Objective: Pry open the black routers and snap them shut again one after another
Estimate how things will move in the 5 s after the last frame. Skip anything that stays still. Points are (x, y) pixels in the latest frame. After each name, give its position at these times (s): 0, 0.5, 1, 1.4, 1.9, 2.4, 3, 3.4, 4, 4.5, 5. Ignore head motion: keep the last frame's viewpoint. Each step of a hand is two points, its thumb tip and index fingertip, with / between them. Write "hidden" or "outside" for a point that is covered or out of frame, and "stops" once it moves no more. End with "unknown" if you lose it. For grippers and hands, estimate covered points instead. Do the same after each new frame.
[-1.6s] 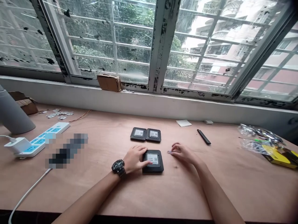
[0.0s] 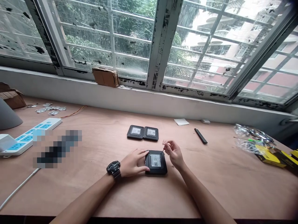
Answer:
black router: (156, 163) (155, 163) (155, 163) (155, 163) (155, 163) (156, 164) (152, 164) (152, 164) (152, 164) (153, 164) (148, 165)
small red-handled screwdriver: (164, 147) (163, 144) (152, 146) (151, 145) (169, 144) (180, 154) stops
left hand: (150, 170)/(152, 152) (141, 170)/(142, 151) (138, 157)/(139, 151) (137, 156)/(139, 151) (142, 162)/(143, 146) (152, 179)/(152, 149) (147, 176)/(149, 147) (146, 175)/(149, 147) (146, 177)/(145, 142) (147, 178)/(146, 145) (145, 179)/(143, 146)
right hand: (166, 144)/(164, 145) (169, 138)/(165, 140) (154, 141)/(152, 143) (154, 140)/(148, 135) (166, 145)/(165, 143) (159, 157)/(157, 151) (148, 155)/(155, 150) (148, 153)/(155, 149) (148, 154)/(156, 151) (149, 153)/(157, 153) (153, 150)/(159, 149)

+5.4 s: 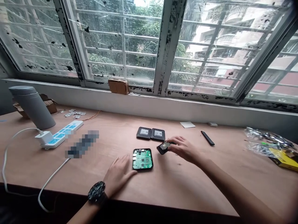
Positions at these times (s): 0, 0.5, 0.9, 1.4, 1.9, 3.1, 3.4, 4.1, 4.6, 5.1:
black router: (142, 159) (144, 158) (144, 157) (144, 157) (144, 157) (144, 157) (152, 162) (152, 161) (153, 160) (155, 160)
black router cover with label: (163, 147) (166, 158) (165, 159) (168, 158) (178, 150) (152, 157) (153, 158) (154, 158) (154, 157) (156, 157)
left hand: (137, 172)/(134, 155) (139, 167)/(138, 151) (130, 170)/(131, 151) (133, 167)/(134, 148) (145, 164)/(146, 147) (140, 151)/(141, 150) (138, 150)/(139, 149) stops
right hand: (170, 150)/(167, 151) (178, 161)/(172, 161) (177, 162)/(175, 148) (174, 169)/(173, 146) (181, 143)/(177, 134) (146, 171)/(146, 148) (149, 172)/(148, 148) (148, 172)/(147, 149) (149, 169)/(148, 149) (152, 169)/(149, 150)

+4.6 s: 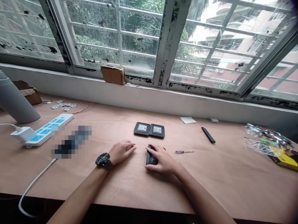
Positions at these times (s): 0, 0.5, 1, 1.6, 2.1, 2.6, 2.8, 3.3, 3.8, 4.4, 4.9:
black router: (151, 159) (154, 159) (156, 159) (160, 158) (160, 156) (159, 156) (159, 156) (159, 156) (159, 156) (158, 157) (162, 157)
black router cover with label: (153, 157) (155, 156) (157, 157) (160, 157) (160, 154) (159, 154) (159, 154) (159, 154) (159, 154) (158, 155) (162, 155)
small red-handled screwdriver: (183, 152) (183, 152) (183, 152) (183, 152) (183, 152) (183, 152) (183, 152) (183, 152) (183, 152) (183, 152) (185, 144)
left hand: (136, 147)/(137, 147) (136, 148)/(136, 146) (135, 147)/(136, 148) (152, 169)/(155, 163) (150, 164)/(155, 162) (150, 166)/(153, 152) (150, 165)/(154, 153) (150, 164)/(153, 153) (148, 167)/(155, 164) (151, 163)/(155, 157) (159, 163)/(160, 151)
right hand: (148, 170)/(146, 148) (151, 169)/(148, 148) (155, 172)/(151, 146) (162, 171)/(163, 145) (161, 166)/(161, 146) (161, 166)/(160, 146) (160, 166)/(161, 145) (161, 166)/(160, 146) (162, 172)/(160, 151) (168, 162)/(163, 152) (182, 144)/(180, 143)

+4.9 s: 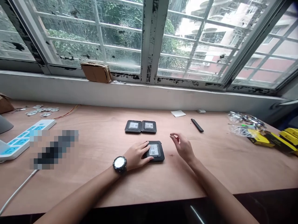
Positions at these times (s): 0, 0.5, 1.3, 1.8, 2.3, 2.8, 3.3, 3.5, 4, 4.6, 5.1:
black router: (154, 152) (153, 152) (153, 152) (153, 152) (152, 152) (150, 151) (113, 138) (115, 130) (123, 126) (131, 127) (130, 127)
black router cover with label: (154, 150) (153, 150) (153, 150) (153, 150) (152, 150) (149, 149) (113, 136) (115, 129) (123, 124) (131, 126) (130, 126)
black router: (149, 127) (149, 127) (149, 127) (149, 127) (149, 127) (149, 127) (149, 127) (149, 127) (152, 152) stops
black router cover with label: (149, 126) (149, 126) (149, 126) (149, 126) (149, 126) (149, 126) (149, 126) (149, 126) (152, 151) stops
black router: (133, 126) (133, 126) (133, 126) (133, 126) (133, 126) (133, 126) (133, 126) (133, 126) (138, 126) (146, 128) (146, 127)
small red-handled screwdriver: (175, 136) (161, 136) (152, 135) (148, 136) (170, 136) (167, 143) (173, 144) (173, 144) (173, 144) (173, 144) (165, 134)
left hand: (152, 158)/(151, 147) (142, 149)/(144, 144) (134, 140)/(136, 139) (135, 141)/(136, 140) (135, 159)/(148, 153) (155, 167)/(159, 149) (122, 144)/(121, 133) (124, 135)/(121, 124) (131, 132)/(133, 127) (140, 137)/(143, 131) (150, 164)/(148, 142)
right hand: (172, 137)/(171, 136) (163, 134)/(160, 131) (153, 130)/(151, 131) (148, 134)/(149, 134) (167, 137)/(166, 136) (163, 142)/(162, 142) (149, 144)/(147, 136) (145, 137)/(146, 127) (153, 172)/(151, 154) (158, 164)/(154, 149) (162, 136)/(162, 136)

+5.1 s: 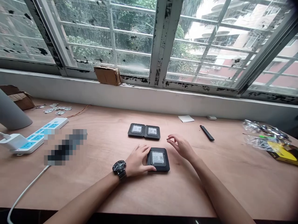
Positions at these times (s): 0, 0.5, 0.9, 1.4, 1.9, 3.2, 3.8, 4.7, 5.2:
small red-handled screwdriver: (173, 141) (174, 143) (169, 144) (168, 145) (167, 146) (152, 143) (177, 138) (181, 150) (181, 150)
left hand: (156, 172)/(154, 148) (151, 171)/(154, 149) (151, 168)/(153, 148) (151, 167)/(153, 148) (149, 165)/(151, 148) (145, 172)/(148, 149) (146, 174)/(148, 148) (153, 173)/(154, 145) (153, 174)/(151, 144)
right hand: (170, 142)/(169, 142) (180, 139)/(176, 137) (173, 142)/(169, 142) (172, 141)/(168, 141) (170, 142)/(166, 141) (157, 139)/(151, 134) (173, 140)/(172, 137) (155, 155)/(161, 149) (152, 153)/(160, 149)

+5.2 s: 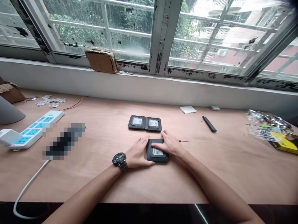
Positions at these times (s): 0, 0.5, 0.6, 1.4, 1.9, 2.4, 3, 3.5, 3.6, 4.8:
black router: (158, 152) (158, 153) (158, 153) (149, 151) (149, 151) (149, 151) (149, 151) (156, 154) (157, 155) (152, 158)
black router cover with label: (158, 150) (158, 149) (158, 149) (174, 157) (171, 153) (172, 153) (172, 153) (187, 151) (188, 151) (154, 155)
left hand: (154, 165)/(152, 136) (155, 164)/(156, 137) (155, 163)/(157, 138) (143, 159)/(142, 142) (133, 166)/(134, 147) (130, 163)/(130, 145) (134, 162)/(137, 137) (146, 160)/(150, 141) (146, 159)/(150, 141) (138, 140)/(141, 135)
right hand: (152, 145)/(161, 140) (153, 144)/(161, 140) (155, 144)/(160, 140) (193, 157)/(184, 158) (186, 153)/(179, 150) (183, 161)/(180, 144) (180, 170)/(178, 140) (194, 147)/(190, 131) (193, 145)/(187, 129) (151, 173)/(144, 145)

